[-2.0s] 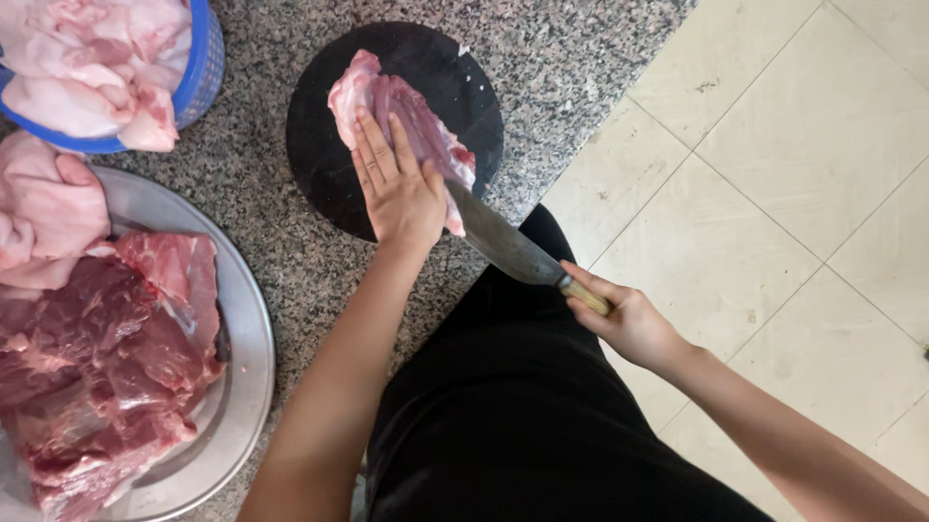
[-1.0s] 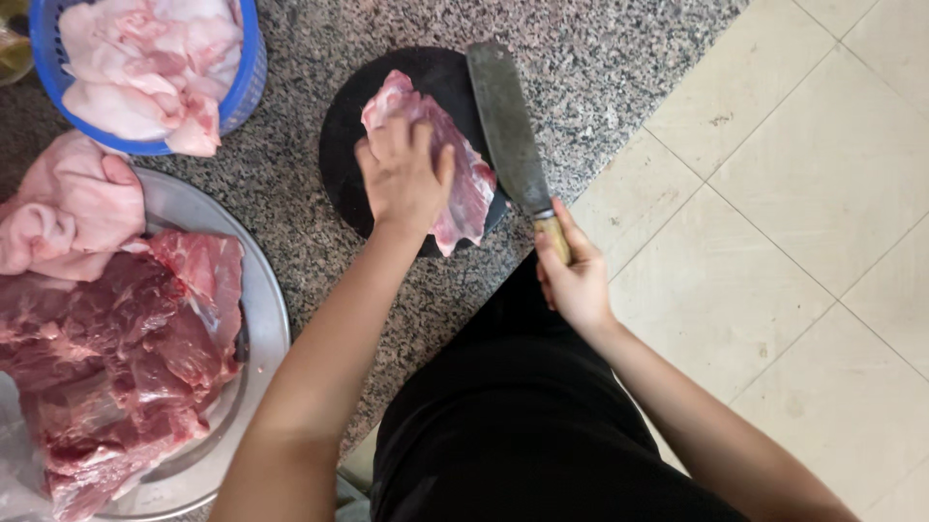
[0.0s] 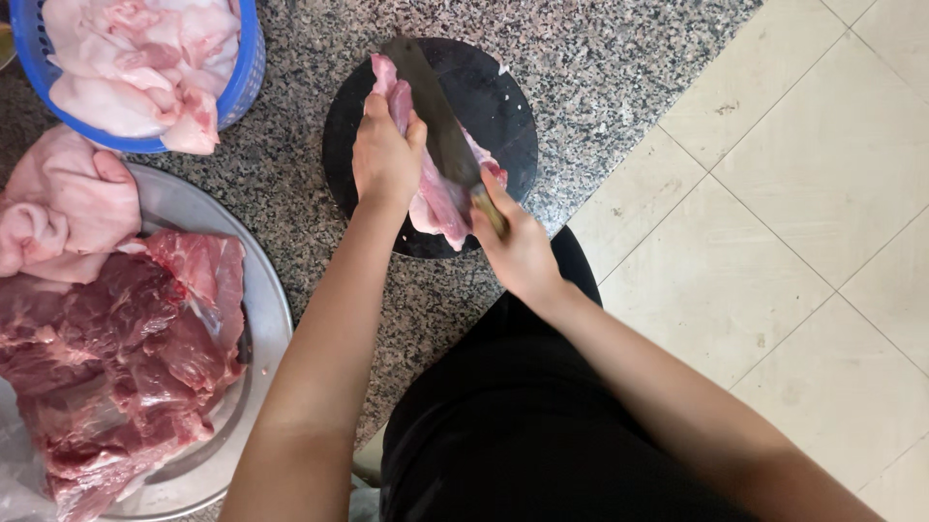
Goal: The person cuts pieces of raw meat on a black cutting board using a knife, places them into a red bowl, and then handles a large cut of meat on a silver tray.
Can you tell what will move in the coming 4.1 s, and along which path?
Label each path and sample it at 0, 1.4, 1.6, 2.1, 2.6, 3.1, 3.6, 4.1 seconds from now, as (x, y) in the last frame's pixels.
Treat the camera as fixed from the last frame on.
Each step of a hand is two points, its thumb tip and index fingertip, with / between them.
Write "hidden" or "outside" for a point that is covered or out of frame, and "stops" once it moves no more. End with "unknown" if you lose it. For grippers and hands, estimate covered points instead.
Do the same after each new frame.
cleaver knife with wooden handle: (443, 133) (468, 154) (450, 154) (447, 152) (404, 103) (390, 108) (474, 191) (468, 174)
small slice of raw meat: (430, 162) (424, 160) (421, 159) (417, 154) (412, 150) (402, 154) (395, 149) (404, 156)
left hand: (417, 118)/(383, 106) (357, 104)/(319, 69) (392, 123)/(350, 106) (392, 115)/(366, 102) (391, 122)/(369, 115) (378, 114)/(352, 116) (349, 126)/(332, 120) (429, 185)/(404, 191)
right hand: (476, 216)/(488, 172) (510, 247)/(518, 204) (500, 240)/(506, 198) (491, 237)/(499, 193) (448, 186)/(458, 138) (443, 189)/(450, 141) (534, 266)/(533, 218) (519, 261)/(525, 215)

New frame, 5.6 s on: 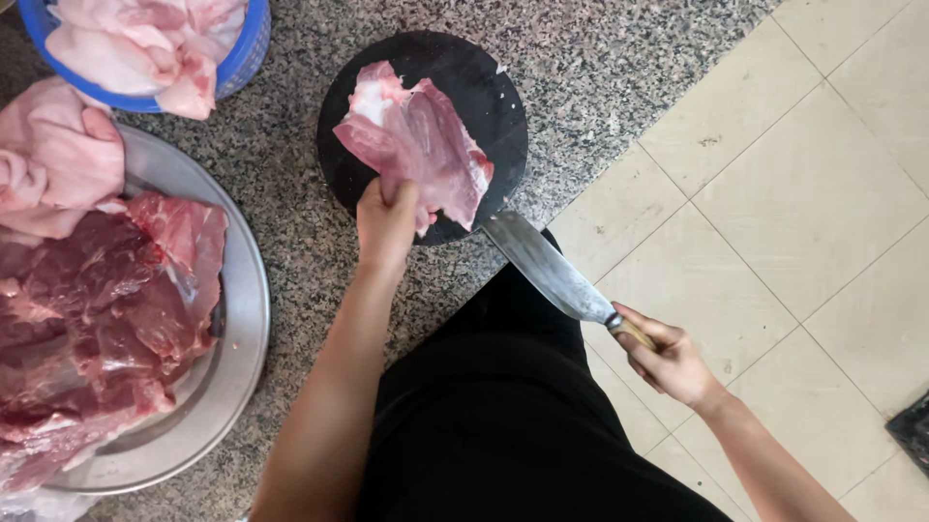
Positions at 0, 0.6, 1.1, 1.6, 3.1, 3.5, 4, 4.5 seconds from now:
cleaver knife with wooden handle: (563, 281) (490, 243) (460, 124) (654, 113) (499, 197) (556, 190) (460, 117) (447, 124)
small slice of raw meat: (418, 145) (422, 144) (374, 35) (450, 114) (441, 102) (441, 112) (438, 100) (434, 102)
left hand: (414, 184)/(418, 193) (407, 180)/(420, 195) (314, 65)/(341, 84) (468, 184)/(454, 188) (463, 172)/(449, 169) (434, 181)/(404, 182) (429, 127)/(405, 143) (429, 132)/(408, 135)
right hand: (620, 338)/(609, 306) (523, 288)/(517, 254) (491, 179)/(489, 140) (654, 198)/(672, 171) (539, 279)/(545, 237) (592, 278)/(604, 238) (504, 199)/(509, 159) (487, 202)/(498, 160)

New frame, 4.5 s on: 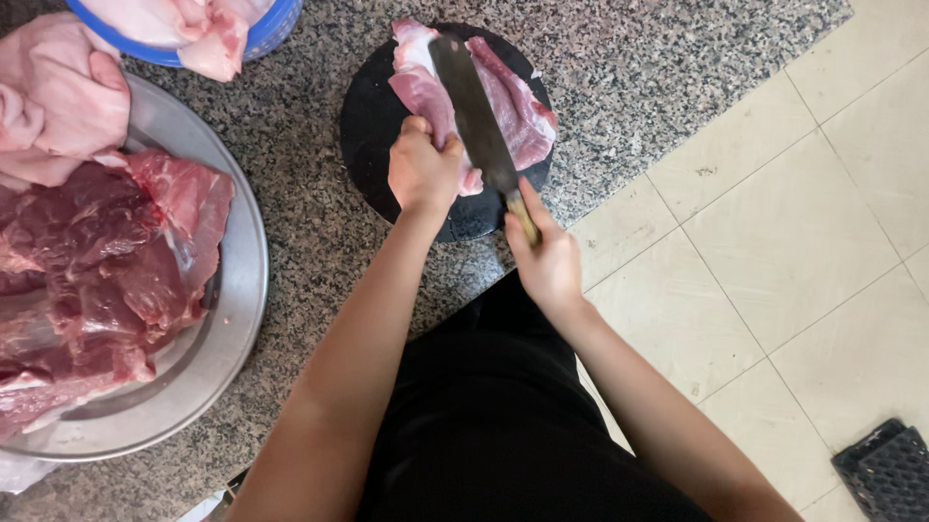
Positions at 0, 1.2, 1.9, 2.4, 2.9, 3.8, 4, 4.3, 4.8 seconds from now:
cleaver knife with wooden handle: (480, 133) (543, 167) (521, 159) (485, 133) (450, 118) (420, 60) (441, 114) (438, 115) (436, 59)
small slice of raw meat: (464, 107) (457, 110) (441, 113) (436, 116) (451, 110) (436, 110) stops
left hand: (455, 137)/(433, 136) (454, 107)/(388, 98) (393, 102)/(385, 98) (376, 78)/(353, 53) (401, 74)/(385, 68) (397, 89)/(389, 76) (406, 96)/(399, 85) (404, 97)/(400, 92) (402, 103)/(393, 97)
right hand: (509, 218)/(525, 178) (564, 267)/(581, 228) (542, 256)/(561, 216) (512, 235)/(529, 192) (489, 213)/(501, 170) (465, 152)/(474, 101) (484, 202)/(493, 156) (483, 202)/(488, 155) (483, 156)/(496, 109)

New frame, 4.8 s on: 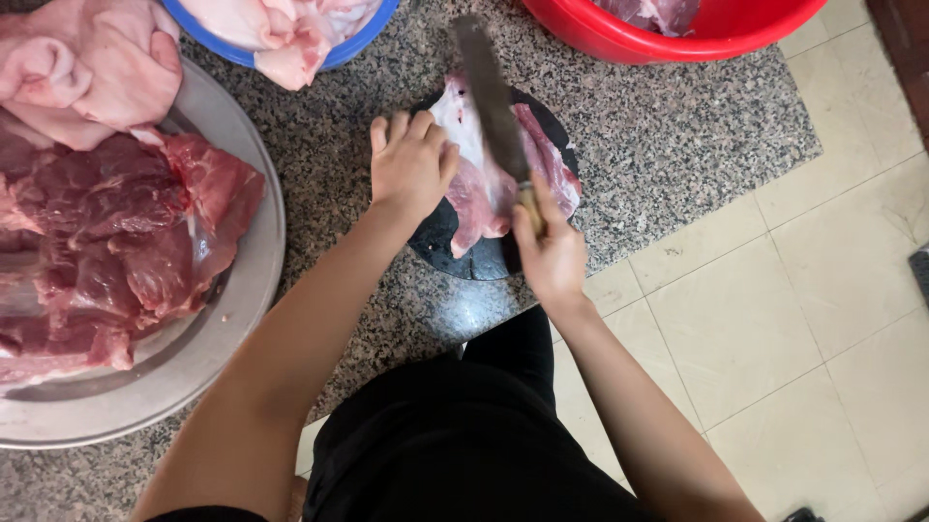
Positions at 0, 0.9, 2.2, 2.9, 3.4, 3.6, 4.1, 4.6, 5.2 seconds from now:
cleaver knife with wooden handle: (496, 119) (519, 203) (494, 200) (492, 208) (510, 252) (528, 285) (550, 228) (574, 209) (640, 232)
small slice of raw meat: (486, 162) (466, 146) (476, 154) (476, 152) (477, 150) (474, 148) (470, 149) (466, 160) (450, 163)
left hand: (451, 147)/(442, 139) (478, 234)/(483, 219) (474, 242)/(480, 236) (469, 241)/(478, 233) (473, 236)/(476, 232) (464, 251)/(468, 244) (486, 240)/(494, 229) (473, 195)/(470, 176) (492, 171)/(486, 127)
right hand: (519, 212)/(539, 174) (536, 297)/(555, 264) (524, 293)/(537, 256) (529, 293)/(536, 258) (541, 335)/(550, 301) (564, 365)/(572, 330) (567, 325)/(586, 291) (568, 299)/(593, 268) (611, 324)/(643, 296)

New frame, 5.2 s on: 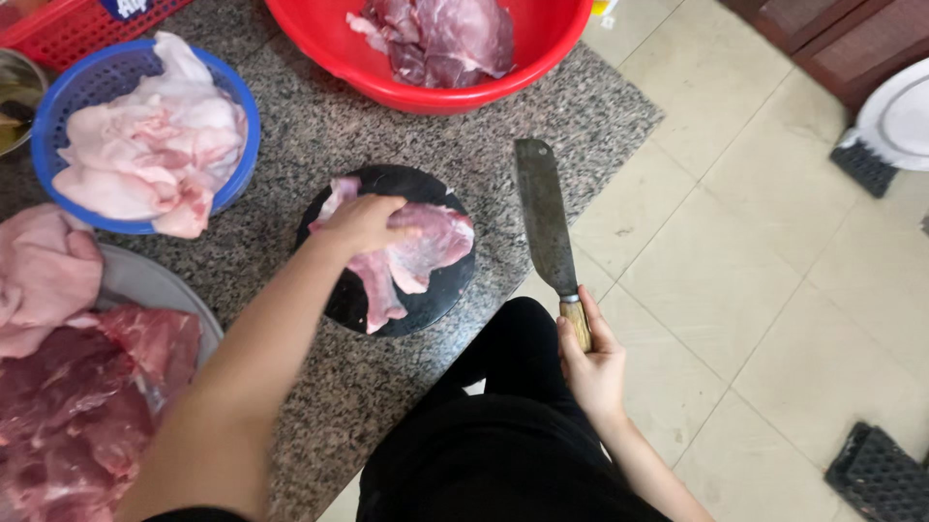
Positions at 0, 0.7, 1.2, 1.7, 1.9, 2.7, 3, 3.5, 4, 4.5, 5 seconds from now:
cleaver knife with wooden handle: (549, 235) (581, 140) (709, 8) (463, 69) (359, 176) (207, 358) (158, 401) (129, 411) (180, 420) (145, 435) (147, 427)
small slice of raw meat: (399, 242) (402, 250) outside outside outside outside outside outside outside outside hidden
large cut of raw meat: (80, 413) (80, 413) (80, 413) (80, 413) (80, 413) (80, 413) outside outside outside outside outside
left hand: (417, 238)/(400, 206) (473, 190)/(453, 186) outside (344, 237)/(336, 228) (297, 344)/(295, 336) (159, 504)/(35, 512) outside outside outside outside outside
right hand: (561, 322)/(580, 286) (597, 224)/(609, 191) (694, 107)/(712, 77) (529, 137)/(516, 99) (435, 196)/(411, 172) (290, 398)/(306, 392) (241, 447)/(249, 440) (204, 491)/(210, 483) (202, 510)/(212, 494) outside/(171, 511) outside/(178, 508)

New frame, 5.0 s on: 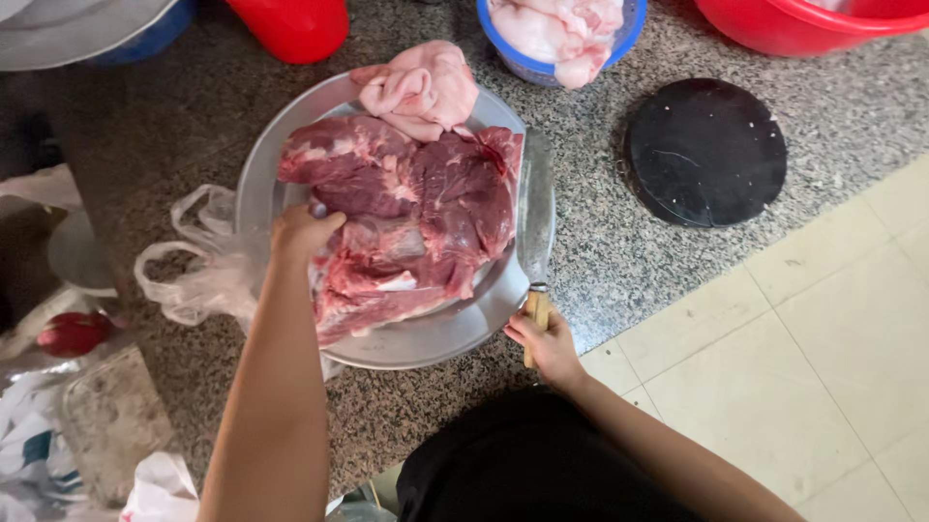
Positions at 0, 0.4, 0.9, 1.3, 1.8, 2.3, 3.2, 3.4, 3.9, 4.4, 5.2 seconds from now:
cleaver knife with wooden handle: (536, 232) (540, 228) (559, 228) (549, 226) (591, 218) (592, 189) (632, 345) (604, 352) (561, 397) (534, 396) (599, 309)
large cut of raw meat: (406, 218) (409, 216) (412, 223) (408, 231) (428, 248) (453, 256) (477, 278) (459, 285) (432, 290) (429, 270) (438, 281)
left hand: (343, 219)/(318, 214) (332, 220)/(316, 214) (371, 202)/(340, 166) (360, 232)/(341, 219) (378, 284)/(357, 279) (436, 316)/(418, 318) (404, 326)/(397, 267) (384, 320)/(373, 270) (342, 309)/(337, 285) (324, 266)/(330, 254) (472, 272)/(499, 257)
right hand: (514, 319)/(515, 314) (516, 311)/(516, 302) (526, 314)/(529, 307) (528, 311)/(532, 304) (557, 298)/(556, 294) (590, 286)/(589, 271) (608, 432)/(615, 423) (591, 449)/(597, 437) (539, 490)/(541, 484) (491, 486)/(495, 479) (592, 394)/(593, 388)

